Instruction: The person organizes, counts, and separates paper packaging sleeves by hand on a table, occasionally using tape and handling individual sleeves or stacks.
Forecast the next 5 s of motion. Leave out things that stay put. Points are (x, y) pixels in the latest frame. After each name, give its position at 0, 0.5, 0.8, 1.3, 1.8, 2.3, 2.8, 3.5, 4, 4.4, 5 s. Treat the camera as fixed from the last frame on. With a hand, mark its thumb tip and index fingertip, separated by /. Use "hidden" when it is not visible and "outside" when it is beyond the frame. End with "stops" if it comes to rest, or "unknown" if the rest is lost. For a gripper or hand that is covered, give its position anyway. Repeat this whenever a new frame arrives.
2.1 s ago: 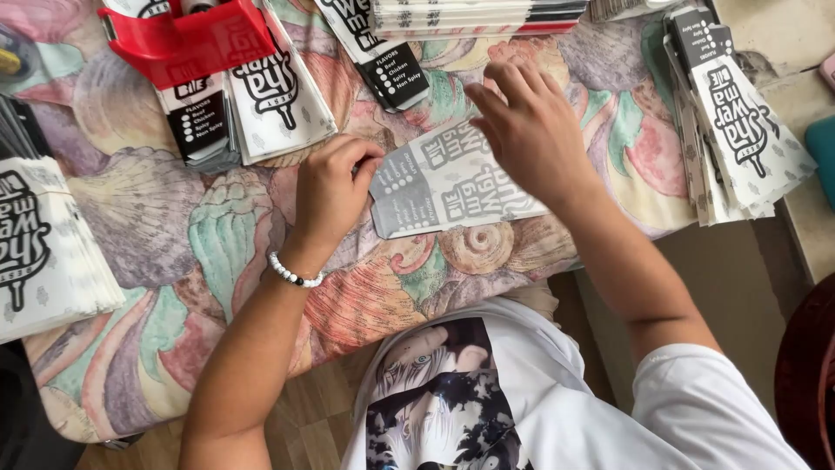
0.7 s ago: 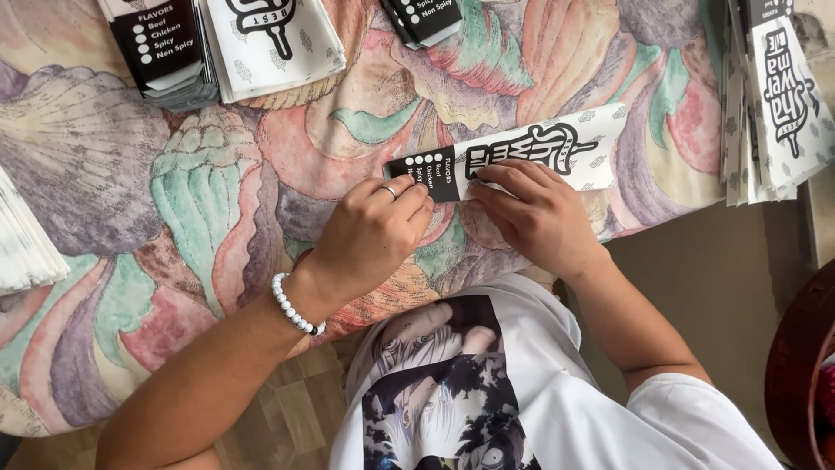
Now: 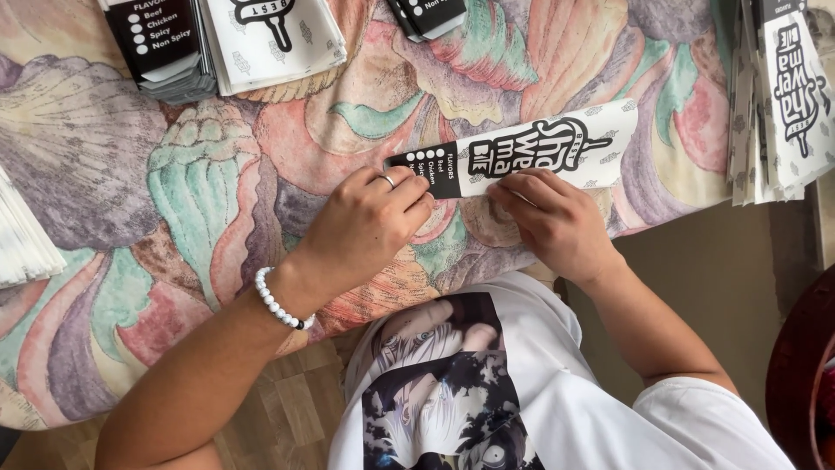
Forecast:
left hand: (417, 201)/(423, 201) (421, 198)/(428, 202) (417, 197)/(430, 200) (418, 198)/(420, 206) (418, 203)/(421, 207) (410, 202)/(422, 203) (415, 203)/(430, 195) (420, 204)/(427, 193) (408, 203)/(452, 195) (416, 203)/(452, 194) (413, 197)/(435, 195)
right hand: (505, 197)/(493, 194) (540, 194)/(530, 192) (550, 197)/(546, 193) (565, 200)/(556, 189) (583, 198)/(569, 188) (575, 196)/(570, 189) (543, 178)/(531, 169) (511, 143)/(497, 128) (612, 108)/(601, 92) (570, 196)/(549, 181) (616, 192)/(593, 186)

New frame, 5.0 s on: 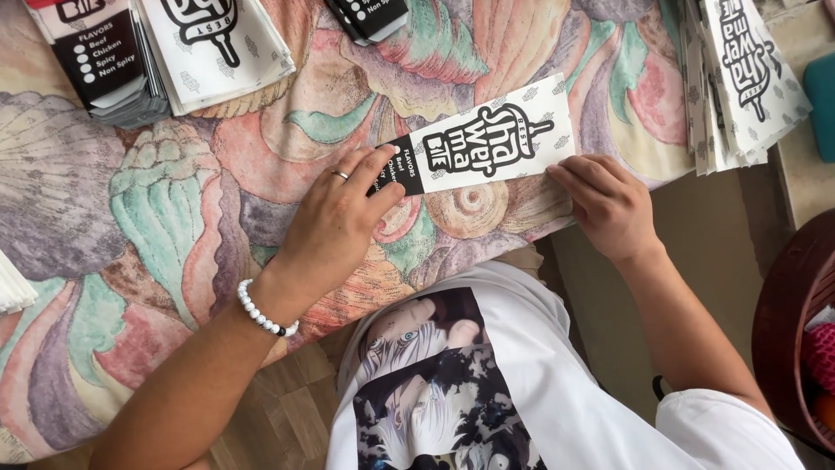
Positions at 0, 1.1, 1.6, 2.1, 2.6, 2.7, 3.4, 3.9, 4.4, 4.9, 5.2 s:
printed shawarma paper sleeve: (467, 144) (466, 146) (468, 144) (465, 147) (467, 147) (467, 144) (462, 142) (551, 106) (739, 45) stops
left hand: (374, 197)/(396, 193) (364, 196)/(411, 179) (367, 196)/(397, 180) (373, 216)/(387, 156) (370, 200)/(381, 160) (394, 179)/(381, 147) (395, 126)/(397, 128) (496, 91)/(456, 89) outside outside outside
right hand: (576, 174)/(554, 170) (593, 75)/(584, 48) (561, 211)/(531, 182) (520, 165)/(493, 143) (580, 108)/(562, 84) (590, 85)/(563, 84) (536, 121)/(530, 122) (544, 87)/(553, 85) (802, 1)/outside outside outside

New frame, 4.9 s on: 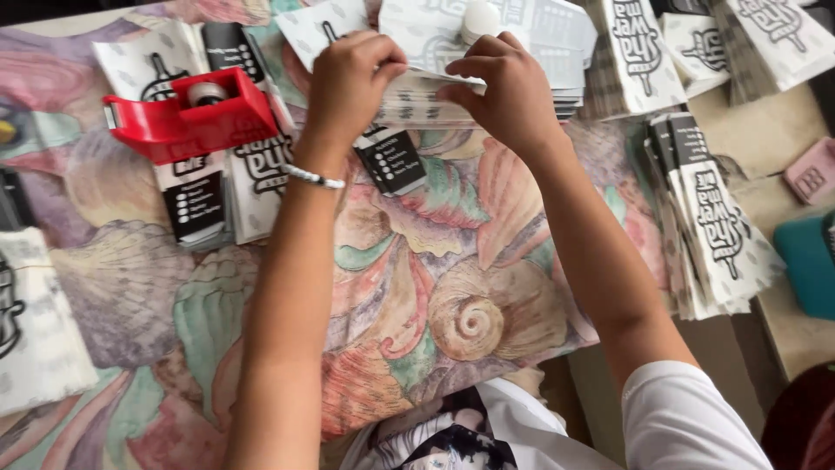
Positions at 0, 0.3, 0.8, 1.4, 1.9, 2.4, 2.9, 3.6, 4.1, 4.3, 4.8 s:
printed shawarma paper sleeve: (485, 39) (484, 38) (484, 46) (467, 47) (460, 22) (469, 119) (478, 209) (463, 238) (494, 258) (494, 265) (479, 270)
small white bottle: (480, 20) (480, 20) (480, 20) (478, 26) (472, 32) (465, 38) (457, 46) stops
left hand: (406, 66)/(401, 68) (409, 66)/(406, 45) (407, 64)/(393, 21) (406, 68)/(396, 59) (417, 25)/(406, 23) unknown
right hand: (437, 92)/(448, 71) (444, 74)/(447, 75) (433, 78)/(440, 75) (457, 40)/(491, 19) unknown

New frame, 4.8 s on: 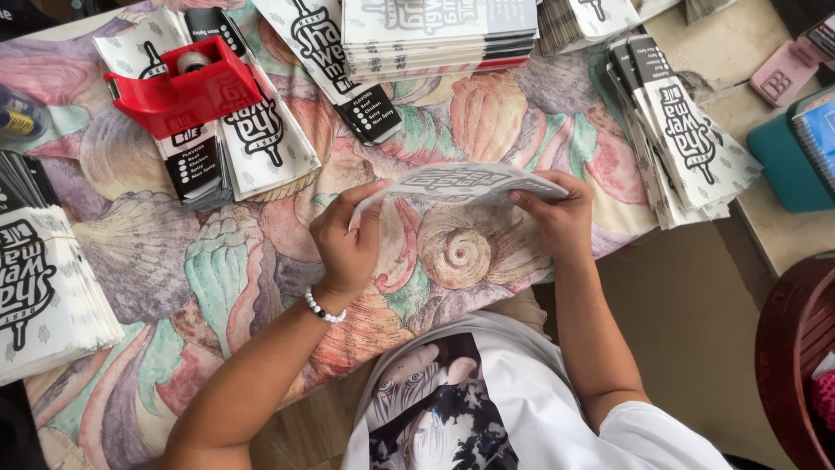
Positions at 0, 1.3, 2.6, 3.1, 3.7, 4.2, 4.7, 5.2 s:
printed shawarma paper sleeve: (459, 183) (439, 177) (428, 259) (423, 259) (425, 261) (423, 263) (421, 264) (428, 267)
left hand: (383, 195)/(385, 186) (388, 194)/(388, 197) (357, 202)/(361, 198) (351, 198)/(353, 199) (337, 202)/(345, 205) (333, 200)/(344, 215) (326, 201)/(332, 213) (365, 225)/(378, 190)
right hand: (499, 194)/(519, 182) (464, 135)/(468, 123) (400, 196)/(400, 197) (397, 198)/(399, 199) (404, 202)/(389, 202) (394, 205)/(380, 205) (396, 207)/(372, 206) (398, 204)/(388, 211)

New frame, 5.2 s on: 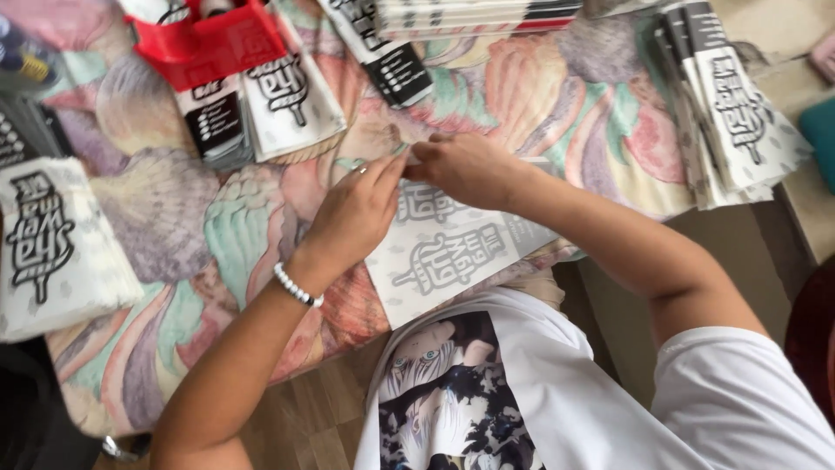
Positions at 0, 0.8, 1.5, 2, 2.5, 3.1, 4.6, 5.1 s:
left hand: (393, 191)/(409, 154) (393, 203)/(405, 163) (395, 202)/(403, 162) (395, 203)/(412, 165) (406, 200)/(427, 167) (408, 203)/(427, 167) (386, 201)/(398, 167) (384, 200)/(398, 169)
right hand: (428, 171)/(416, 177) (502, 161)/(491, 159) (515, 166)/(489, 163) (516, 171)/(481, 165) (509, 171)/(458, 163) (553, 178)/(549, 175) (449, 187)/(445, 181) (527, 177)/(527, 173)

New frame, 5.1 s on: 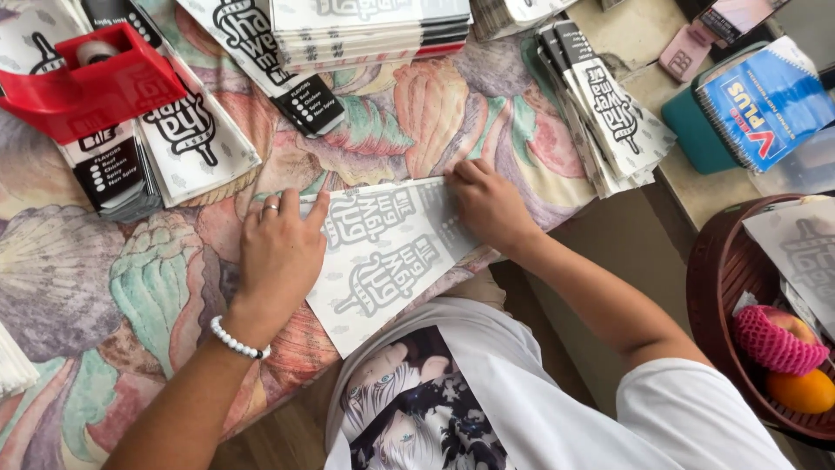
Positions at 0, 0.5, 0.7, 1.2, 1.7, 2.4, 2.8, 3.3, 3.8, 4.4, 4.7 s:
printed shawarma paper sleeve: (394, 251) (392, 252) (391, 253) (391, 252) (393, 253) (389, 251) (390, 249) (386, 248) (388, 247) (458, 187) (399, 113)
left hand: (313, 230)/(323, 199) (319, 226)/(327, 197) (317, 230)/(330, 199) (307, 227)/(329, 200) (302, 232)/(319, 201) (304, 229)/(324, 197) (300, 231)/(321, 203) (305, 228)/(326, 201) (395, 216)/(369, 183) (397, 176)/(384, 166) (352, 150)/(354, 173)
right hand: (448, 191)/(448, 187) (367, 213)/(361, 206) (369, 211)/(366, 203) (441, 188)/(440, 184) (360, 217)/(354, 209) (346, 218)/(342, 212) (440, 189)/(441, 187) (360, 217)/(362, 211) (423, 192)/(434, 180) (490, 208)/(530, 115) (451, 181)/(452, 147)

